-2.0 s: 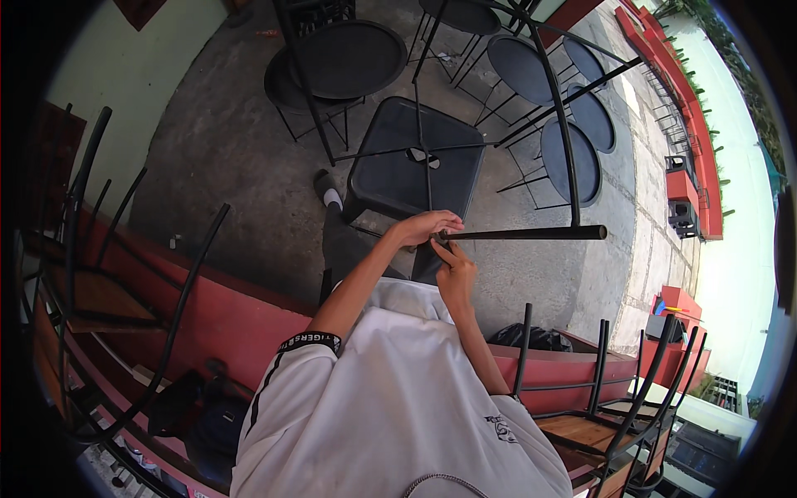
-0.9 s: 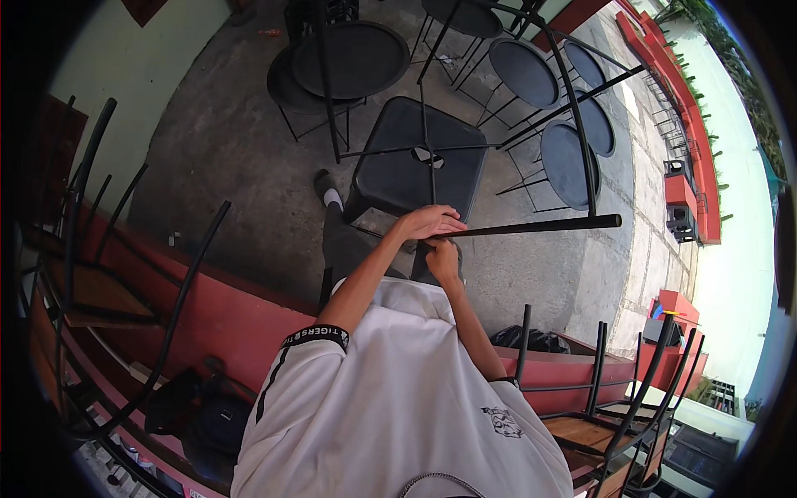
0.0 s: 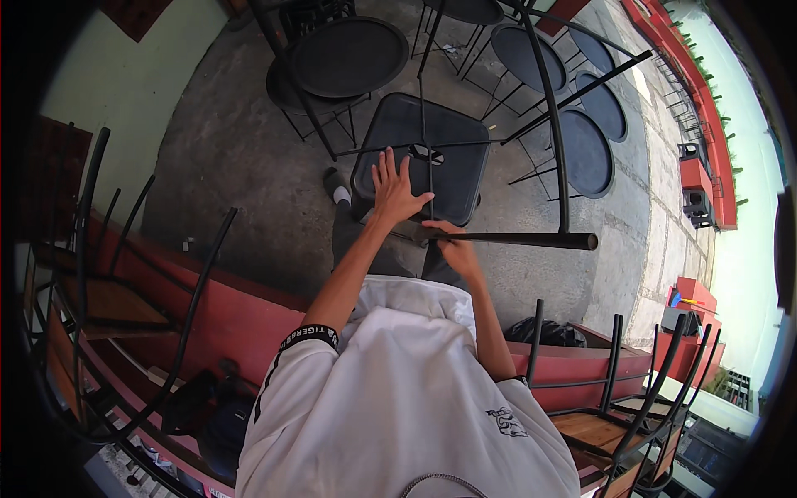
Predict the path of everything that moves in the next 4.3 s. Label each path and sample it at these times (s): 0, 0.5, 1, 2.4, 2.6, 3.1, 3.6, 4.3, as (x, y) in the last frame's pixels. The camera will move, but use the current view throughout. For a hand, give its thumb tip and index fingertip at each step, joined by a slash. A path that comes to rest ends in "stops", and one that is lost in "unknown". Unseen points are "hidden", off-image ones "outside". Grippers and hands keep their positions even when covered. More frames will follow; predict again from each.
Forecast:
black metal table frame: (448, 127) (442, 127) (430, 131) (417, 110) (417, 116) (428, 130) (431, 134) (442, 143)
dark grey cloth: (432, 234) (424, 241) (441, 254) (445, 197) (432, 163) (417, 199) (429, 243) (437, 247)
left hand: (426, 192)/(407, 156) (429, 194)/(419, 148) (420, 196)/(411, 148) (397, 173)/(398, 151) (388, 181)/(394, 150) (385, 181)/(391, 153) (411, 191)/(391, 154) (413, 192)/(393, 155)
right hand: (443, 240)/(427, 223) (438, 245)/(425, 235) (456, 265)/(441, 248) (455, 207)/(443, 175) (444, 173)/(435, 151) (431, 216)/(413, 209) (436, 248)/(423, 239) (454, 259)/(445, 237)

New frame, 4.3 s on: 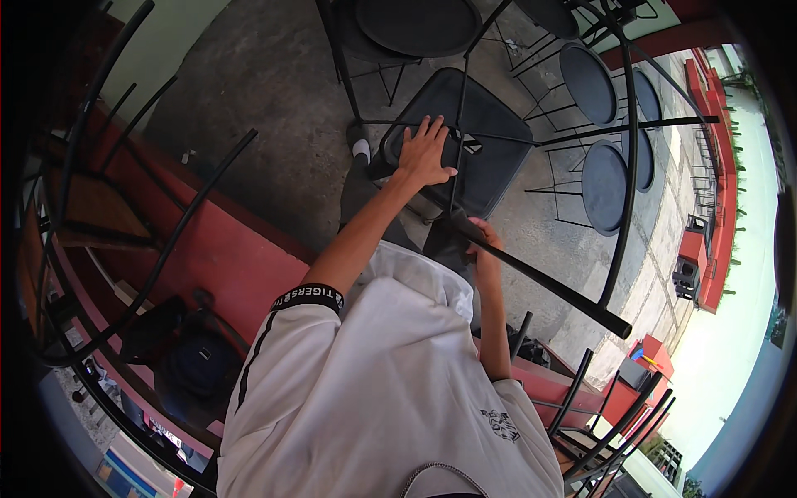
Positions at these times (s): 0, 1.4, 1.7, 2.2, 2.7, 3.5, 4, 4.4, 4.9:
black metal table frame: (498, 134) (495, 68) (515, 70) (567, 75) (571, 75) (523, 72) (518, 101) (490, 92) (527, 95)
dark grey cloth: (458, 232) (444, 236) (451, 244) (673, 140) (568, 186) (464, 270) (451, 266) (441, 262) (425, 277)
left hand: (452, 170)/(445, 127) (485, 245)/(497, 246) (531, 273)/(524, 272) (535, 270)/(511, 268) (510, 270)/(495, 270) (528, 275)/(509, 268) (523, 330)/(519, 315) (605, 206)/(638, 154) (659, 134)/(634, 119)
right hand: (471, 249)/(469, 224) (441, 239)/(437, 223) (455, 243)/(454, 227) (662, 160)/(693, 135) (566, 254)/(567, 231) (487, 250)/(468, 236) (463, 236)/(450, 238) (450, 240)/(441, 247) (428, 247)/(420, 256)

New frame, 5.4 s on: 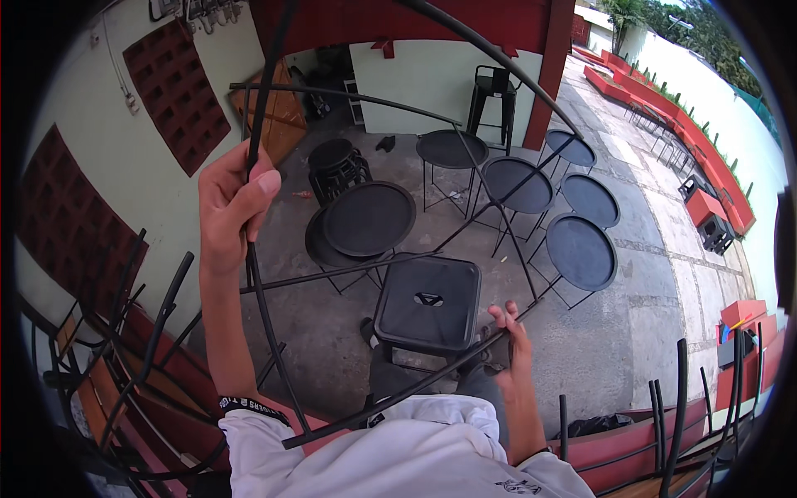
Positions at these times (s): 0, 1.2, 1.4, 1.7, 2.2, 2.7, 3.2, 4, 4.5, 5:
black metal table frame: (392, 218) (435, 227) (442, 232) (433, 239) (438, 251) (432, 253) (433, 256) (431, 252) (418, 254) (420, 252)
dark grey cloth: (493, 349) (449, 343) (454, 350) (421, 376) (489, 363) (482, 190) (430, 234) (453, 279) (442, 228) (434, 226)
left hand: (282, 178)/(266, 192) (423, 286)/(431, 293) (431, 300)/(432, 308) (421, 306)/(425, 310) (420, 362)/(437, 351) (417, 401)/(430, 401) (422, 402)/(432, 402) (416, 400)/(429, 401) (427, 405)/(438, 403) (435, 401)/(444, 400)
right hand: (509, 318)/(510, 306) (441, 327)/(451, 310) (445, 339)/(450, 327) (423, 370)/(419, 362) (503, 380)/(475, 362) (496, 199)/(488, 175) (450, 261)/(425, 246) (458, 284)/(448, 268) (462, 234)/(451, 210) (431, 234)/(428, 218)

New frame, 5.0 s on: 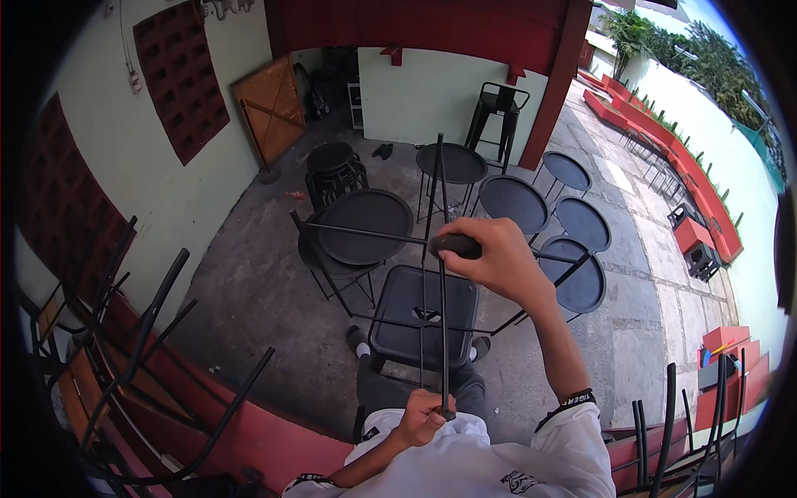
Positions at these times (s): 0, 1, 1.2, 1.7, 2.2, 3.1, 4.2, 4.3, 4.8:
black metal table frame: (436, 271) (451, 262) (455, 261) (457, 261) (460, 263) (455, 249) (456, 247) (455, 248) (469, 259)
dark grey cloth: (453, 247) (476, 232) (482, 240) (470, 306) (470, 385) (491, 338) (515, 322) (472, 331) (476, 396)
left hand: (443, 418)/(446, 416) (438, 402)/(441, 403) (446, 397)/(447, 401) (446, 399)/(446, 404) (448, 402)/(457, 397) (448, 361)/(462, 352) (446, 347)/(460, 371) (445, 348)/(460, 370) (460, 382)/(468, 392)
right hand: (450, 254)/(448, 238) (474, 239)/(467, 223) (485, 251)/(470, 229) (482, 335)/(462, 305) (466, 406)/(460, 382) (484, 349)/(487, 341) (513, 332)/(522, 301) (482, 343)/(473, 314) (471, 394)/(465, 394)

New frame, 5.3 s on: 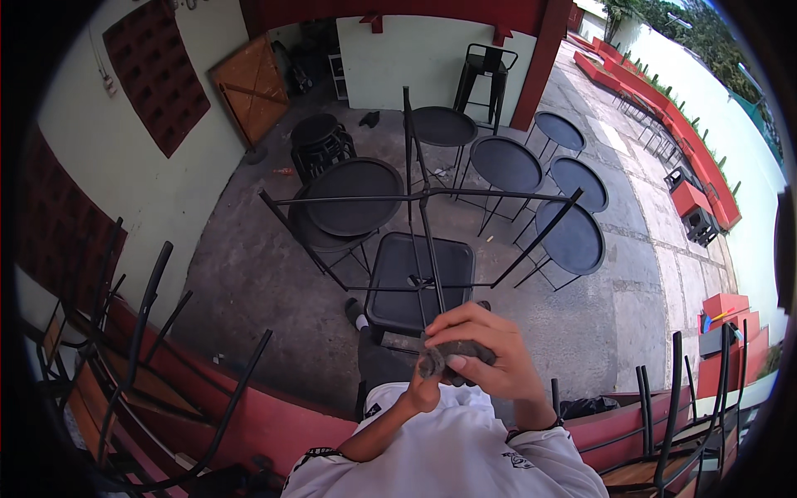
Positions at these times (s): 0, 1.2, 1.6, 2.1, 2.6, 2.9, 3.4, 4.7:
black metal table frame: (423, 230) (413, 238) (417, 227) (428, 225) (424, 219) (417, 214) (396, 220) (417, 223)
dark grey cloth: (448, 359) (449, 393) (492, 363) (511, 354) (506, 345) (468, 346) hidden (514, 311)
left hand: (442, 362)/(465, 358) (445, 376)/(446, 372) (473, 350)/(481, 351) (497, 339)/(496, 338) (483, 322)/(486, 339) (429, 301)/(434, 298) (473, 345)/(481, 337) (329, 355)/(343, 360)
right hand: (454, 357)/(438, 341) (457, 386)/(449, 365) (481, 376)/(484, 337) (510, 357)/(525, 301) (477, 338)/(497, 341) (454, 339)/(464, 343) (439, 342)/(442, 339) (521, 300)/(512, 299)

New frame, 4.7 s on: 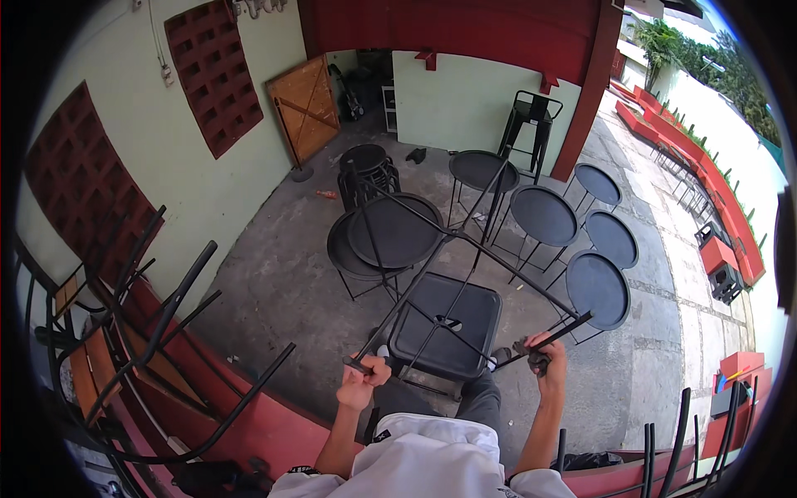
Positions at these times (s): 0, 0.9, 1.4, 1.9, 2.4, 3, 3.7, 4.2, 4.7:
black metal table frame: (455, 264) (488, 268) (485, 267) (480, 278) (470, 282) stops
dark grey cloth: (534, 356) (531, 362) (521, 239) (502, 276) (508, 280) stops
left hand: (356, 374)/(366, 382) (354, 261)/(372, 284) (352, 263)/(372, 284) (331, 276)/(354, 289) (495, 447)/outside (490, 475)/outside (520, 476)/outside (509, 463)/outside (507, 437)/outside
right hand: (542, 347)/(534, 345) (534, 369)/(519, 348) (527, 245)/(515, 224) (519, 318)/(489, 301) (522, 311)/(496, 298) stops

